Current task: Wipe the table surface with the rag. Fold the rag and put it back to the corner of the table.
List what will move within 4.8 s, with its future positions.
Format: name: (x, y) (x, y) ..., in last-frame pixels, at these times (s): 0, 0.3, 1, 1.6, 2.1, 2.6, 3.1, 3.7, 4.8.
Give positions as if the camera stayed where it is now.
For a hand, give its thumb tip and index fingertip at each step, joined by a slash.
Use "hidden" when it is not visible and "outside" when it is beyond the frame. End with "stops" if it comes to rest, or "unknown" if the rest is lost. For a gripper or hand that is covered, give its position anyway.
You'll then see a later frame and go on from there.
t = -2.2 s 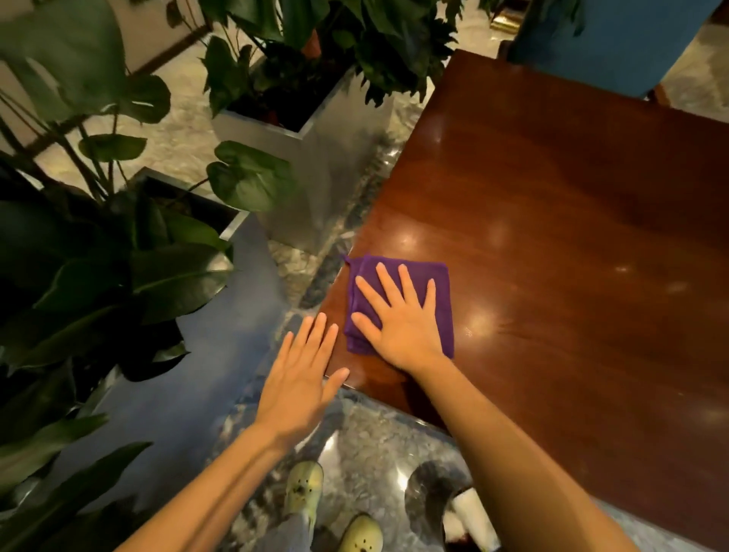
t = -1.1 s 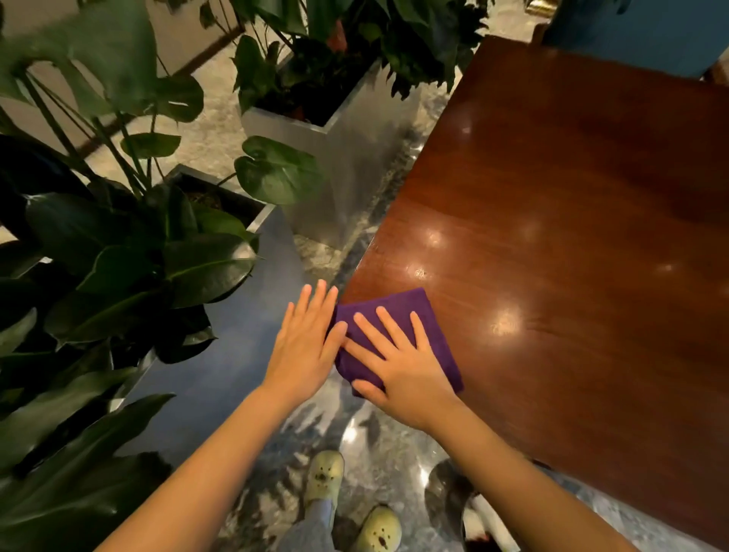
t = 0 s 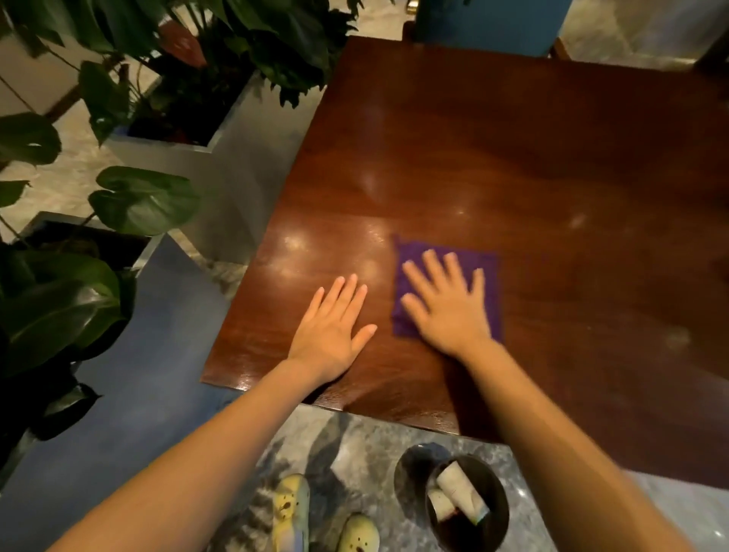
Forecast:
purple rag: (447, 293) (522, 355) (415, 374) (394, 370) (444, 308) (453, 366) (453, 350) (452, 359) outside
left hand: (376, 326)/(363, 281) (384, 327)/(373, 281) (371, 297)/(365, 266) (391, 325)/(391, 310) (416, 280)/(413, 268) (410, 391)/(411, 379) (423, 315)/(431, 294) (436, 341)/(417, 329) outside
right hand: (407, 300)/(410, 270) (484, 372)/(473, 328) (368, 363)/(394, 335) (452, 352)/(456, 320) (521, 300)/(520, 290) (500, 439)/(496, 431) (523, 350)/(528, 348) (503, 362)/(514, 362) outside

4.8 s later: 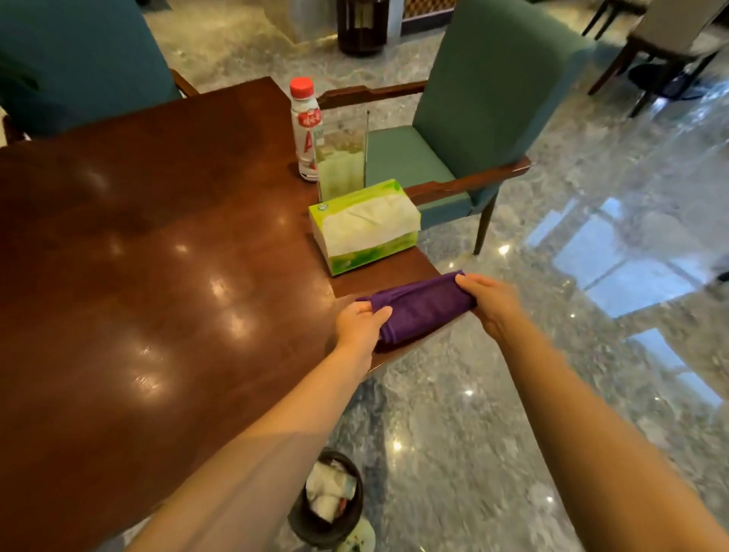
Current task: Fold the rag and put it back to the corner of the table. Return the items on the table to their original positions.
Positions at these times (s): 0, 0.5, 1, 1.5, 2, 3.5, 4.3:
purple rag: (419, 308) (420, 315) (425, 323) (440, 321) stops
green tissue pack: (366, 226) (366, 226) (366, 226) (368, 224) (298, 224) outside outside
left hand: (391, 311)/(388, 307) (410, 321)/(412, 294) (384, 325)/(385, 304) (339, 220)/(335, 229) (265, 224)/(265, 218) outside outside
right hand: (454, 279)/(453, 277) (447, 283)/(448, 266) (431, 283)/(438, 262) (395, 232)/(405, 206) (341, 233)/(335, 198) outside (91, 280)/(110, 241)

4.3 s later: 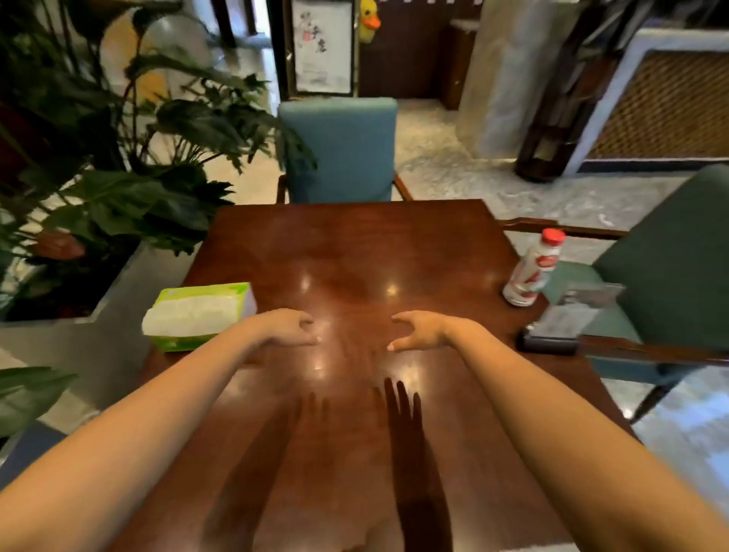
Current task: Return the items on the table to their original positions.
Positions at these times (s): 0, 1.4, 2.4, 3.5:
white drink bottle with red cap: (533, 269) (550, 271) (386, 249) (310, 300)
acrylic sign stand with black base: (568, 320) (585, 325) (476, 279) (382, 297)
left hand: (324, 336)/(314, 315) (582, 269)/(568, 244) (411, 241)/(392, 220) (317, 289)/(302, 270)
right hand: (385, 346)/(391, 313) (620, 292)/(610, 290) (499, 239)/(490, 240) (386, 257)/(379, 259)

